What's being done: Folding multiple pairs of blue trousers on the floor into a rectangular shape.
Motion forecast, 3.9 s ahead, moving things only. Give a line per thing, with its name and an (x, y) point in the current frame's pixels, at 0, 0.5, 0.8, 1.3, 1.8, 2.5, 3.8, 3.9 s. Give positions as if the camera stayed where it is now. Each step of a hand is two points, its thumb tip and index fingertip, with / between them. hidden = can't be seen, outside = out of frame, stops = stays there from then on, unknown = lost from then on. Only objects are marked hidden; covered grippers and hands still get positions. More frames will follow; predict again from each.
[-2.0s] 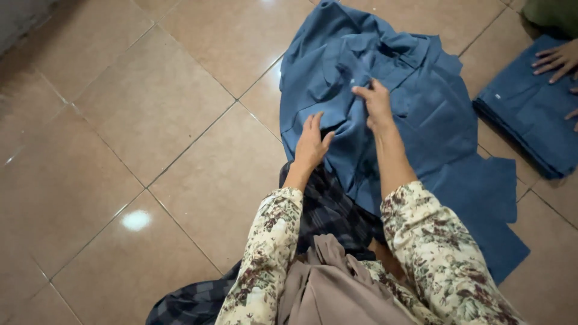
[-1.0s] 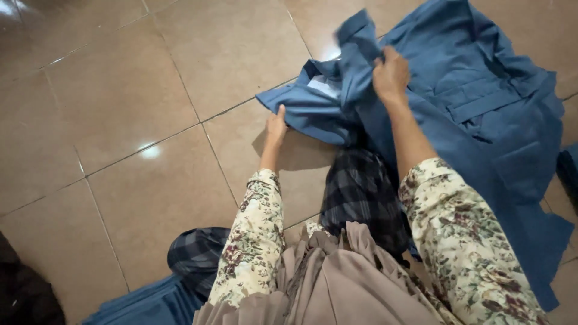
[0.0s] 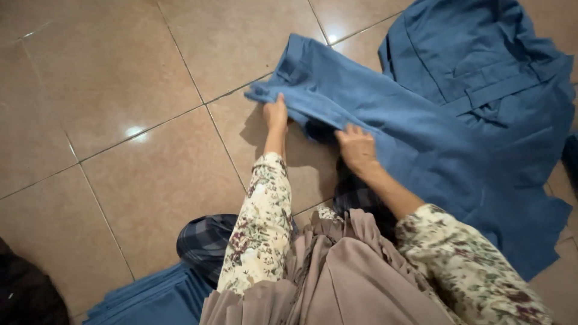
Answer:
blue trousers: (415, 149) (428, 139) (416, 125) (366, 104) (308, 111) (263, 126) (256, 129) (256, 129)
left hand: (283, 93)/(278, 103) (289, 27)/(289, 40) (255, 35)/(259, 49) (189, 92)/(185, 109) (111, 153)/(116, 169) (90, 222)/(93, 246) (200, 193)/(197, 193) (224, 184)/(226, 193)
right hand: (340, 137)/(339, 135) (366, 139)/(377, 137) (338, 133)/(354, 128) (322, 107)/(322, 104) (273, 145)/(263, 134) (282, 163)/(274, 151) (284, 154)/(285, 155) (282, 152)/(284, 154)

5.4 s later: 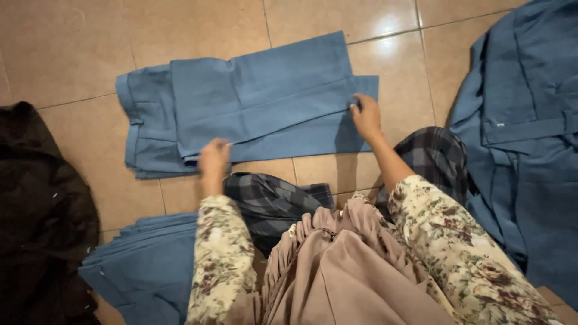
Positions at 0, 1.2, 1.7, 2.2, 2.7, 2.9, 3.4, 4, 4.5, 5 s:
blue trousers: (253, 108) (255, 113) (258, 116) (256, 120) (255, 120) (255, 121) (246, 120) stops
left hand: (229, 146)/(225, 145) (241, 144)/(243, 143) (252, 158)/(249, 154) (250, 159)/(253, 161) (254, 163)/(255, 163) (254, 158)/(255, 159) (270, 128)/(261, 111) (353, 129)/(352, 107) (254, 84)/(247, 67) (337, 111)/(335, 91)
right hand: (353, 105)/(353, 96) (369, 123)/(373, 123) (381, 131)/(384, 134) (374, 127)/(387, 127) (378, 125)/(387, 123) (378, 130)/(392, 118) (355, 112)/(368, 95) (357, 115)/(371, 97) stops

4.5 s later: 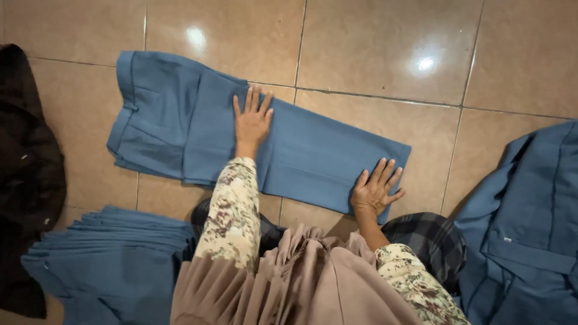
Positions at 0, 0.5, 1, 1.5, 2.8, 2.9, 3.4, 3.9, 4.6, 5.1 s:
blue trousers: (257, 140) (257, 140) (257, 140) (257, 140) (257, 140) (257, 140) (257, 140) (257, 140) (251, 136) (245, 151)
left hand: (273, 110)/(272, 92) (344, 163)/(348, 144) (305, 151)/(295, 132) (258, 159)/(242, 146) (358, 172)/(361, 151) (336, 159)/(339, 140) (269, 158)/(261, 141) (270, 157)/(261, 140) (279, 157)/(269, 142) (283, 169)/(274, 160)
right hand: (365, 172)/(383, 159) (364, 173)/(383, 161) (364, 172)/(383, 160) (363, 172)/(382, 160) (359, 171)/(377, 159) (358, 171)/(377, 159) (358, 172)/(376, 159) (358, 175)/(376, 163) (379, 176)/(401, 170) (377, 183)/(393, 178)

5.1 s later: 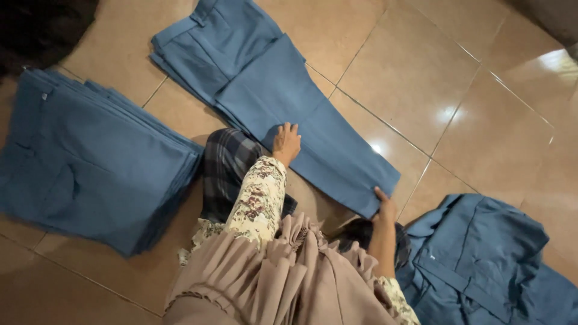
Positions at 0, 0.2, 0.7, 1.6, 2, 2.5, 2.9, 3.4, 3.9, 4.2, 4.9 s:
blue trousers: (275, 104) (289, 110) (306, 135) (305, 141) (306, 138) (296, 119) (265, 96) (256, 88) (263, 85) stops
left hand: (301, 137)/(296, 126) (314, 147)/(310, 138) (346, 190)/(343, 178) (259, 142)/(259, 143) (255, 150)/(257, 149) (290, 159)/(293, 152) (261, 110)/(260, 109) (257, 120)/(256, 108) (292, 129)/(295, 108) (292, 126)/(293, 107) (291, 123)/(293, 103)
right hand: (375, 186)/(384, 190) (400, 198)/(411, 197) (449, 232)/(453, 221) (436, 214)/(433, 203) (436, 212)/(434, 203) (412, 186)/(415, 181) (316, 124)/(329, 122) (267, 120)/(279, 109) (319, 125)/(327, 114) (320, 140)/(331, 126) (337, 127)/(352, 116)

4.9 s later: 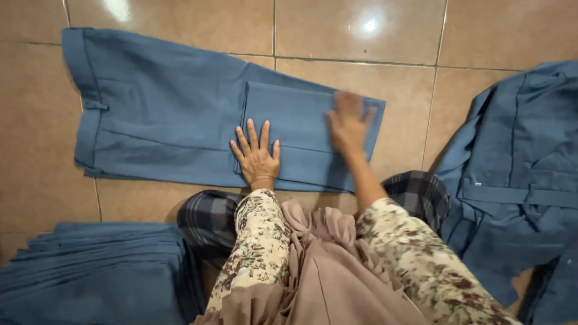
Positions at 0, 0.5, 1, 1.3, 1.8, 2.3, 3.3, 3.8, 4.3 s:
blue trousers: (226, 117) (226, 117) (226, 117) (226, 117) (227, 123) (270, 128) (301, 129) (300, 131) (294, 132)
left hand: (278, 141)/(267, 122) (279, 138)/(268, 119) (275, 140)/(264, 121) (274, 141)/(263, 124) (263, 148)/(249, 129) (288, 162)/(278, 146) (220, 151)/(217, 152) (217, 160)/(217, 159) (227, 158)/(226, 156)
right hand: (327, 113)/(336, 93) (280, 143)/(282, 124) (319, 148)/(329, 129) (339, 158)/(348, 140) (341, 160)/(363, 151) (393, 142)/(391, 137) (317, 131)/(324, 116) (305, 131)/(312, 117) (248, 147)/(262, 128)

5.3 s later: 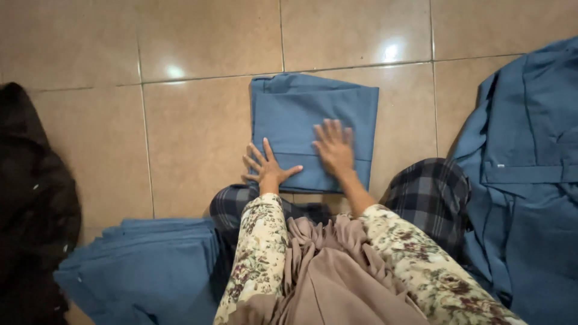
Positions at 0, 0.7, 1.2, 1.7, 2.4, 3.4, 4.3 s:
blue trousers: (312, 134) (312, 134) (312, 134) (312, 134) (312, 134) (275, 162) (310, 130)
left hand: (300, 169)/(263, 140) (303, 168)/(264, 141) (302, 170)/(261, 139) (301, 174)/(259, 143) (271, 168)/(252, 148) (253, 178)/(240, 172) (287, 175)/(312, 181)
right hand: (313, 144)/(314, 125) (343, 101)/(347, 82) (308, 154)/(310, 134) (320, 167)/(328, 148) (342, 169)/(352, 152) (329, 199)/(310, 179) (343, 156)/(337, 157)

